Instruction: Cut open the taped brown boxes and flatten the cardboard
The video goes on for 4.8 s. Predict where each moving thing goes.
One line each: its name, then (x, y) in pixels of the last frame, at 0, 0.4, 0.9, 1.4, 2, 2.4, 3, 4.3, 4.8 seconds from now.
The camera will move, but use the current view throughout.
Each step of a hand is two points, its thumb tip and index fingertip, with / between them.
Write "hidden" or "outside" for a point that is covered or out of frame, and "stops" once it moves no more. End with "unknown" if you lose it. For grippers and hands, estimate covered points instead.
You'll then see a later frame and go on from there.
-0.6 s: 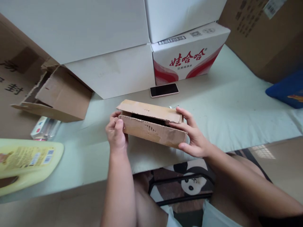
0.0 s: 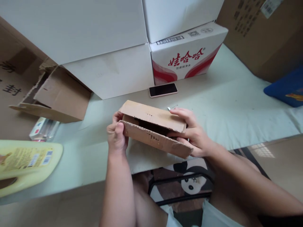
small taped brown cardboard box: (154, 128) (155, 127) (157, 134) (153, 137) (152, 137) (152, 136) (153, 132) (153, 129) (151, 130)
left hand: (122, 122)/(126, 124) (108, 119)/(123, 120) (118, 122)/(134, 121) (102, 125)/(129, 129) (100, 125)/(128, 130) (99, 128)/(128, 130) (92, 129)/(123, 126) (108, 128)/(118, 115) (102, 120)/(110, 113)
right hand: (176, 139)/(167, 139) (184, 139)/(180, 137) (192, 150)/(186, 144) (184, 151)/(181, 147) (178, 148)/(178, 147) (178, 147)/(179, 147) (190, 140)/(181, 139) (194, 132)/(180, 129) (192, 135)/(179, 129)

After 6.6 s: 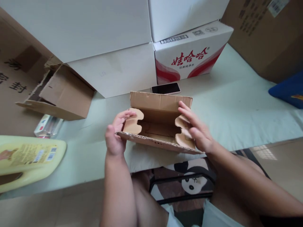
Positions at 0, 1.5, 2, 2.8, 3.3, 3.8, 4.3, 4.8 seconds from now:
small taped brown cardboard box: (159, 124) (147, 122) (147, 115) (147, 113) (149, 113) (146, 111) (160, 118) (149, 127)
right hand: (184, 131)/(177, 110) (180, 129)/(167, 118) (178, 132)/(172, 116) (177, 134)/(174, 113) (177, 134)/(173, 114) (176, 135)/(172, 112) (186, 124)/(174, 111) (174, 138)/(162, 129)

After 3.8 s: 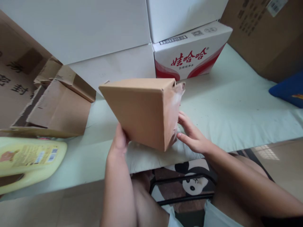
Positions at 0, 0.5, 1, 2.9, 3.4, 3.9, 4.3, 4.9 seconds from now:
small taped brown cardboard box: (146, 112) (159, 118) (149, 128) (144, 124) (151, 122) (150, 124) (150, 124) (152, 125)
white utility knife: hidden hidden (179, 118) (187, 116) (193, 121) (192, 122) (191, 123) (185, 124)
left hand: (122, 115)/(132, 116) (142, 126)/(146, 144) (125, 119)/(119, 107) (121, 116)/(131, 118) (123, 116)/(136, 120) (128, 121)/(141, 122) (129, 119)/(140, 123) (136, 118)/(142, 116)
right hand: (176, 136)/(172, 113) (186, 125)/(174, 112) (174, 139)/(161, 130) (178, 123)/(182, 127) (175, 127)/(183, 127) (174, 128)/(182, 129) (175, 127)/(182, 130) (174, 129)/(179, 131)

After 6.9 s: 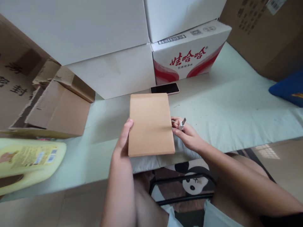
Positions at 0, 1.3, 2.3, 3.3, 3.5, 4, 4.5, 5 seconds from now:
small taped brown cardboard box: (151, 125) (153, 111) (153, 110) (147, 107) (147, 107) (149, 109) (152, 111) (150, 111)
white utility knife: (182, 125) (186, 121) (197, 121) (189, 129) (186, 129) (189, 121) (192, 116) (185, 119)
left hand: (134, 118)/(140, 117) (139, 118)/(140, 117) (141, 132)/(133, 109) (124, 119)/(128, 119) (129, 120)/(135, 120) (128, 119)/(131, 116) unknown
right hand: (173, 129)/(174, 130) (175, 128)/(177, 129) (182, 118)/(185, 124) (173, 127)/(179, 131) (173, 129)/(178, 131) (179, 124)/(183, 127) (181, 118)/(178, 121) (178, 124)/(167, 115)

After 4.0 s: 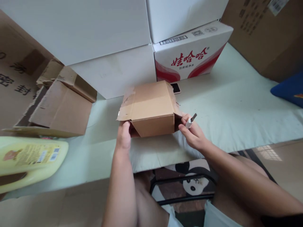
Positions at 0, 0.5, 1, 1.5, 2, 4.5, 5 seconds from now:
small taped brown cardboard box: (151, 108) (154, 111) (152, 111) (151, 110) (153, 109) (162, 142) (156, 134)
right hand: (180, 123)/(184, 127) (182, 118)/(180, 120) (179, 124)/(169, 115) (177, 122)/(172, 121) (178, 121)/(177, 125) (183, 121)/(185, 117) unknown

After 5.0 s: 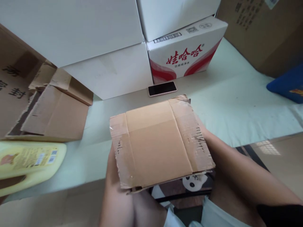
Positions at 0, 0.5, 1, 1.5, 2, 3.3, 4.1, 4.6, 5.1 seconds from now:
small taped brown cardboard box: (152, 134) (146, 126) (140, 118) (265, 80) hidden hidden hidden hidden hidden
brown cardboard box with torn flaps: (51, 116) (51, 116) (51, 116) (51, 116) (51, 116) hidden (158, 136) (161, 137) (141, 112)
white utility knife: hidden (203, 104) (188, 113) outside (207, 88) hidden (211, 125) (196, 129) (181, 122)

